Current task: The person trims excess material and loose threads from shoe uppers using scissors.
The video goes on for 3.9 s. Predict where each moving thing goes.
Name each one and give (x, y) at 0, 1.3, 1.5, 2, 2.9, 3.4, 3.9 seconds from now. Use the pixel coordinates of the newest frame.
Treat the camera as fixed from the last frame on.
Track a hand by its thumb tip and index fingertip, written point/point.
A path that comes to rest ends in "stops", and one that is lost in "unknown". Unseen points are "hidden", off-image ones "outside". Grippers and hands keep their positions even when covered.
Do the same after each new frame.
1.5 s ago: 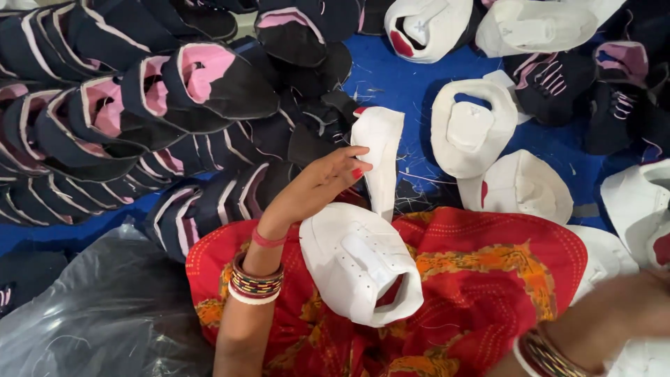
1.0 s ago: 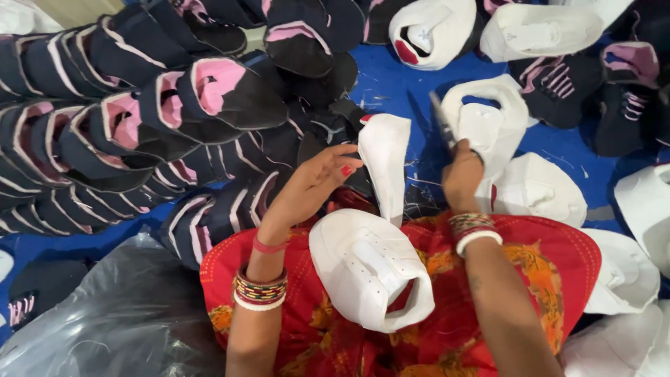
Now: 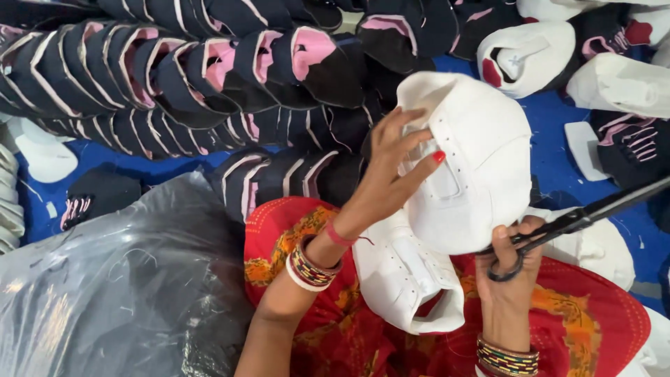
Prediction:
black-handled scissors: (574, 221) (520, 180) (586, 193) (462, 221) (472, 222) (470, 224) (612, 245)
white shoe upper: (466, 162) (444, 167) (449, 155) (478, 145) (484, 154) (483, 157) (487, 180)
left hand: (431, 158)/(433, 137) (431, 165)/(431, 159) (420, 153)/(419, 149) (421, 159)/(421, 149) (435, 171)/(437, 160) (440, 182)/(446, 166) (423, 172)/(432, 151)
right hand: (496, 231)/(518, 229) (495, 176)/(514, 173) (527, 200)/(570, 187) (445, 250)/(474, 228) (460, 251)/(481, 227) (470, 255)/(482, 225) (580, 236)/(591, 226)

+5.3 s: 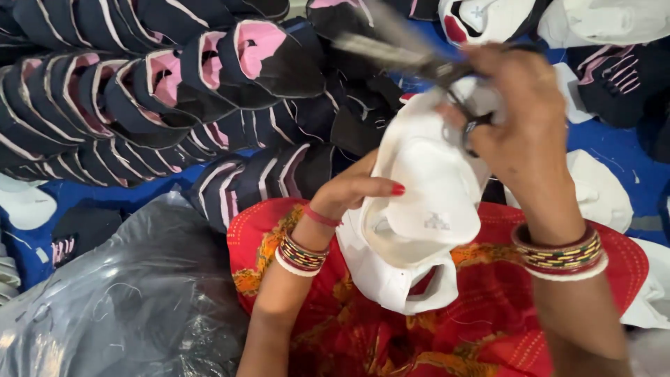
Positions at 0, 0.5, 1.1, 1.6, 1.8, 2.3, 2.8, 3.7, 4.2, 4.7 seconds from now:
black-handled scissors: (438, 70) (521, 114) (480, 160) (448, 197) (446, 193) (450, 189) (466, 181) (514, 137) (523, 187) (530, 229)
white shoe upper: (429, 178) (435, 162) (390, 156) (388, 156) (391, 154) (395, 147) (393, 125) (428, 122) hidden hidden
white shoe upper: (398, 281) (398, 281) (398, 281) (398, 281) (398, 281) (398, 281) (398, 281) (398, 281) (400, 255) (407, 254)
left hand: (395, 188)/(419, 149) (390, 187)/(408, 143) (371, 118)/(375, 118) (377, 116)/(382, 120) (380, 116)/(385, 121) (377, 109)/(385, 112) (368, 92)/(376, 86) (386, 132)/(393, 101) (396, 210)/(378, 187) (417, 220)/(439, 209)
right hand: (438, 124)/(460, 78) (487, 155)/(498, 144) (460, 188)/(483, 160) (496, 214)/(475, 189) (489, 213)/(467, 186) (499, 205)/(479, 180) (521, 203)/(500, 173) (474, 180)/(492, 151) (651, 229)/(657, 215) (520, 261)/(540, 241)

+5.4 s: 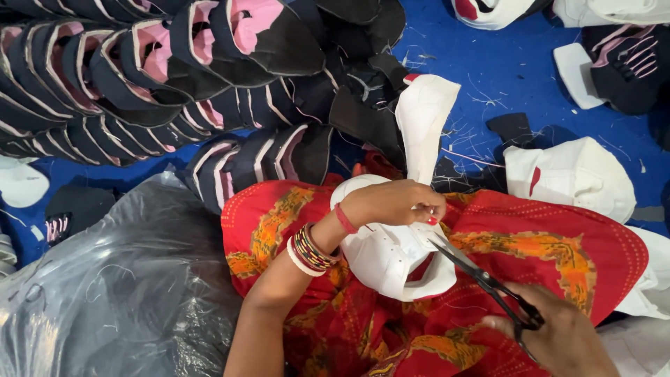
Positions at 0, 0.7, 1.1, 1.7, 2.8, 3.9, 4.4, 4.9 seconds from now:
black-handled scissors: (486, 280) (484, 280) (483, 278) (468, 264) (454, 186) hidden hidden hidden
white shoe upper: (396, 249) (396, 251) (395, 251) (397, 251) (467, 72) hidden hidden (405, 96)
left hand: (428, 219)/(430, 222) (426, 227)/(430, 228) (423, 227)/(431, 228) (423, 192)/(430, 195) (406, 106)/(418, 89) unknown
right hand: (487, 321)/(506, 292) (490, 322)/(504, 287) (490, 319)/(500, 286) (470, 300)/(488, 274) (468, 149)/(457, 138) unknown

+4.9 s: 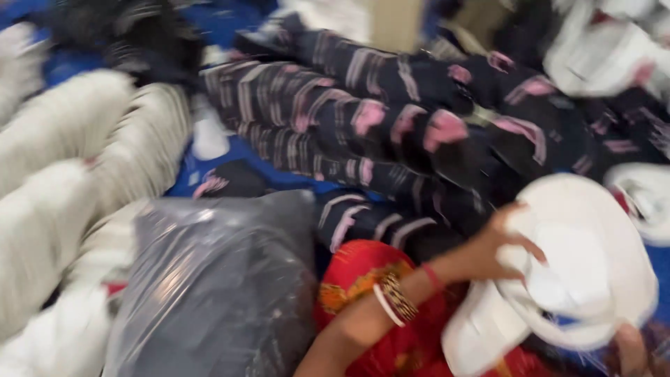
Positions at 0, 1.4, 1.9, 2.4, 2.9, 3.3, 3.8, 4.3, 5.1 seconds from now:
black-handled scissors: hidden (607, 346) (593, 372) (565, 328) (572, 339) outside (651, 299) (571, 258) (590, 360)
white shoe upper: (576, 262) (564, 273) (556, 274) (557, 273) (562, 275) (553, 269) (567, 278) (555, 343) (561, 253)
left hand: (519, 281)/(540, 262) (540, 274)/(511, 260) (541, 264)/(500, 260) (536, 265)/(505, 266) (537, 261)/(507, 265) (532, 250)/(511, 255) (510, 265)/(518, 252) (527, 304)/(558, 289) (524, 270)/(529, 212)

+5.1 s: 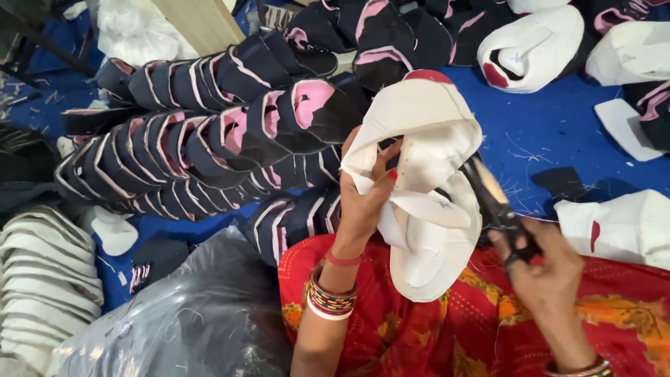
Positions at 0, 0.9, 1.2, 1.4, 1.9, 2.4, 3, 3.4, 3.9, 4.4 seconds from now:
black-handled scissors: (500, 213) (470, 195) (510, 230) (553, 192) (497, 207) (424, 230) (431, 227) (425, 227) (414, 218) (407, 221)
white shoe upper: (414, 141) (446, 159) (422, 146) (435, 152) (391, 132) (342, 190) (355, 201) (351, 198) (344, 198) (344, 202)
left hand: (394, 177)/(369, 122) (417, 199)/(402, 139) (396, 190)/(384, 138) (412, 196)/(394, 142) (375, 170)/(348, 126) (326, 184)/(314, 151) (342, 223)/(339, 174) (365, 196)/(372, 175) (370, 207)/(371, 210) (371, 209)/(370, 213)
right hand: (500, 234)/(522, 219) (465, 223)/(485, 207) (477, 239)/(492, 232) (498, 205)/(519, 202) (480, 219)/(496, 207) (443, 253)/(448, 229) (456, 253)/(453, 231) (453, 249)/(444, 225) (453, 232)/(434, 214) (440, 234)/(419, 217)

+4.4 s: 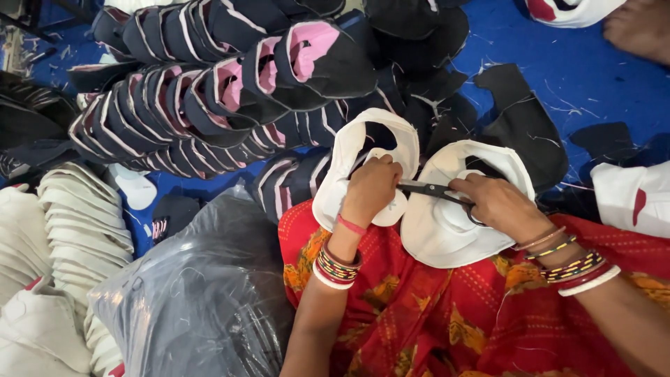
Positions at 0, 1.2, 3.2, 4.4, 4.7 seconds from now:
black-handled scissors: (438, 191) (517, 161) hidden (472, 175) (409, 179)
white shoe upper: (366, 168) (406, 114) hidden hidden hidden
white shoe upper: (464, 205) (464, 205) (469, 196) (336, 95) (305, 119)
left hand: (397, 177)/(396, 180) (352, 142)/(350, 113) (436, 171)/(435, 160) (321, 122)/(338, 114) (291, 129)/(305, 129)
right hand: (476, 207)/(452, 187) (482, 198)/(491, 180) unknown

